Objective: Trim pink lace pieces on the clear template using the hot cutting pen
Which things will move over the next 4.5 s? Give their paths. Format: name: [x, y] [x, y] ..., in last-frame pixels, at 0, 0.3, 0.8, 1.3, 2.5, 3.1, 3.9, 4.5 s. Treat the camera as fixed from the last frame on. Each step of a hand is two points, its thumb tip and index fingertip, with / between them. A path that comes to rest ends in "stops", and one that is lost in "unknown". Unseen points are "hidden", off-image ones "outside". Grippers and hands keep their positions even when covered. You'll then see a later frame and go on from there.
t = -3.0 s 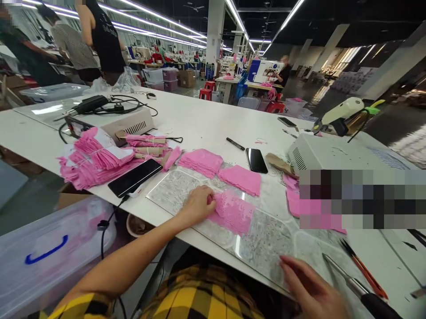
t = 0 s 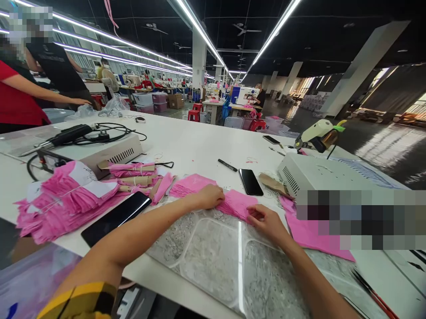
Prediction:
pink lace piece: [236, 203] [240, 204] [237, 204] [243, 206] [204, 247] stops
left hand: [227, 204]/[226, 201] [229, 202]/[229, 197] [226, 203]/[225, 198] [236, 206]/[233, 200] [206, 214]/[213, 214] [221, 203]/[220, 202] [223, 204]/[222, 203] [227, 198]/[225, 196]
right hand: [249, 215]/[246, 211] [245, 214]/[244, 211] [247, 212]/[244, 219] [249, 209]/[248, 215] [226, 209]/[223, 206] [227, 205]/[225, 211] [227, 205]/[226, 208] [229, 199]/[229, 202]

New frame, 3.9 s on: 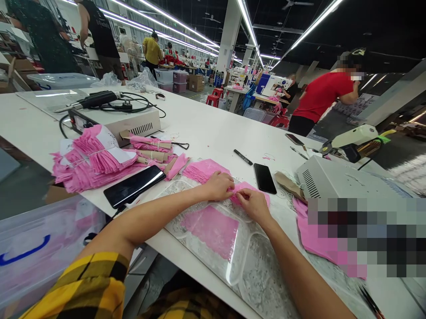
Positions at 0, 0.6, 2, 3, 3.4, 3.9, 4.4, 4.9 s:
pink lace piece: hidden hidden [240, 191] [290, 253] [289, 274] [295, 277] stops
left hand: [233, 192]/[232, 191] [238, 187]/[236, 185] [229, 186]/[230, 190] [263, 241]/[264, 244] [237, 243]/[245, 237] [248, 228]/[252, 227] [310, 239]/[306, 230] unknown
right hand: [237, 193]/[235, 196] [241, 189]/[240, 191] [238, 194]/[236, 196] [316, 268]/[316, 268] [323, 307]/[318, 301] [331, 285]/[324, 281] [349, 287]/[335, 283] [348, 288]/[337, 285]

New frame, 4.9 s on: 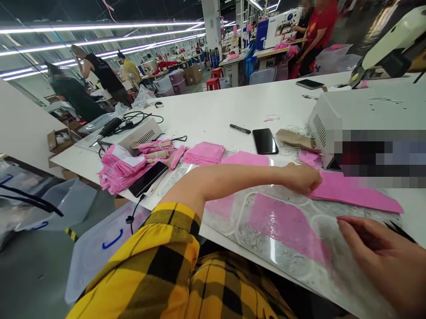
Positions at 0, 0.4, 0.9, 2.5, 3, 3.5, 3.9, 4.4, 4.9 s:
plain pink mesh piece: hidden [340, 185] [301, 200] [286, 223] [287, 224] [287, 224] [302, 231] [268, 203] [268, 202]
right hand: [343, 222]/[340, 223] [347, 217]/[338, 217] [325, 211]/[317, 203] [344, 266]/[331, 257] [344, 266]/[333, 263] [343, 256]/[331, 256] [343, 253]/[335, 256] [346, 251]/[336, 255] [347, 254]/[336, 256]

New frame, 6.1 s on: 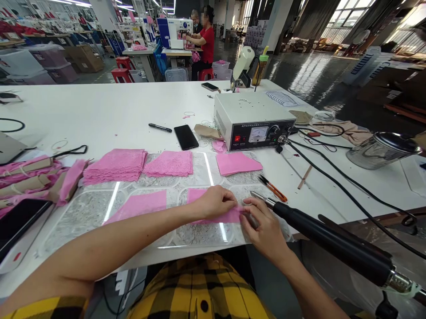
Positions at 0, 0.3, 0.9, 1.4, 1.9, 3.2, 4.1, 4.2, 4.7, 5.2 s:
plain pink mesh piece: [230, 211] [202, 199] [158, 212] [139, 218] [137, 220] [136, 213] stops
black hot cutting pen: [336, 243] [336, 243] [336, 243] [336, 243] [336, 243] [324, 239] [306, 219] [303, 218] [294, 212] [288, 208]
left hand: [232, 204]/[234, 211] [205, 183]/[206, 189] [140, 200]/[138, 207] [112, 229]/[118, 228] [101, 239]/[109, 226] [216, 223]/[226, 207] [209, 225]/[217, 206] stops
right hand: [243, 214]/[241, 213] [242, 217]/[241, 212] [185, 197]/[184, 196] [166, 195]/[168, 200] [176, 184]/[176, 187] [302, 234]/[324, 216] [332, 228]/[328, 214] [331, 230]/[326, 216] [315, 223]/[309, 212] [306, 220]/[301, 210]

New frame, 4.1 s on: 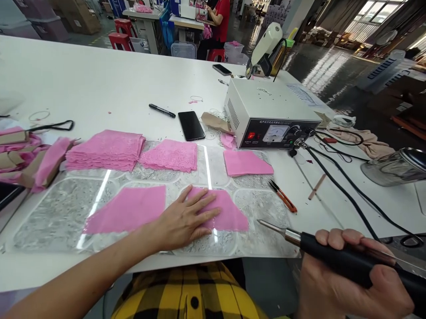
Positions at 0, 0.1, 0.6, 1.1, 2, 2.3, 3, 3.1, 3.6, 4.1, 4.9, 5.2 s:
black hot cutting pen: [356, 264] [355, 265] [357, 264] [351, 259] [264, 256] [230, 254] [239, 251] [242, 252] [207, 257] [194, 252] [172, 258] [135, 264]
left hand: [210, 231]/[221, 210] [210, 231]/[221, 210] [210, 231]/[221, 210] [211, 232]/[221, 210] [162, 222]/[190, 221] [166, 224]/[191, 225] [174, 221]/[194, 216] [174, 221]/[195, 215] [176, 220]/[196, 216] [178, 221]/[196, 216] [135, 240]/[152, 218] [135, 245]/[150, 223]
right hand: [368, 264]/[363, 246] [368, 269]/[362, 249] [352, 260]/[343, 243] [341, 255]/[334, 240] unknown

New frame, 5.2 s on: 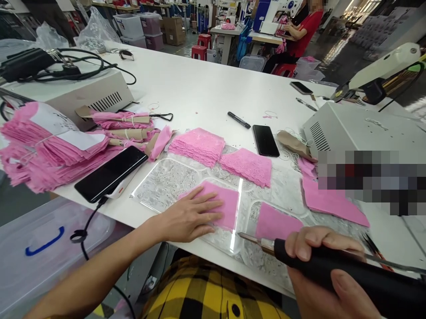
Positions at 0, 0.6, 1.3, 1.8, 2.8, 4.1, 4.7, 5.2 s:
black hot cutting pen: [346, 275] [328, 266] [325, 261] [321, 257] hidden [249, 226] [231, 221] [229, 212]
left hand: [213, 230]/[225, 217] [208, 227]/[220, 215] [211, 233]/[220, 217] [211, 234]/[220, 217] [164, 199]/[190, 199] [192, 186]/[208, 190] [192, 181]/[208, 188] [193, 181]/[208, 188]
right hand: [339, 268]/[329, 246] [316, 259]/[309, 244] [322, 259]/[313, 242] [313, 252]/[307, 236] unknown

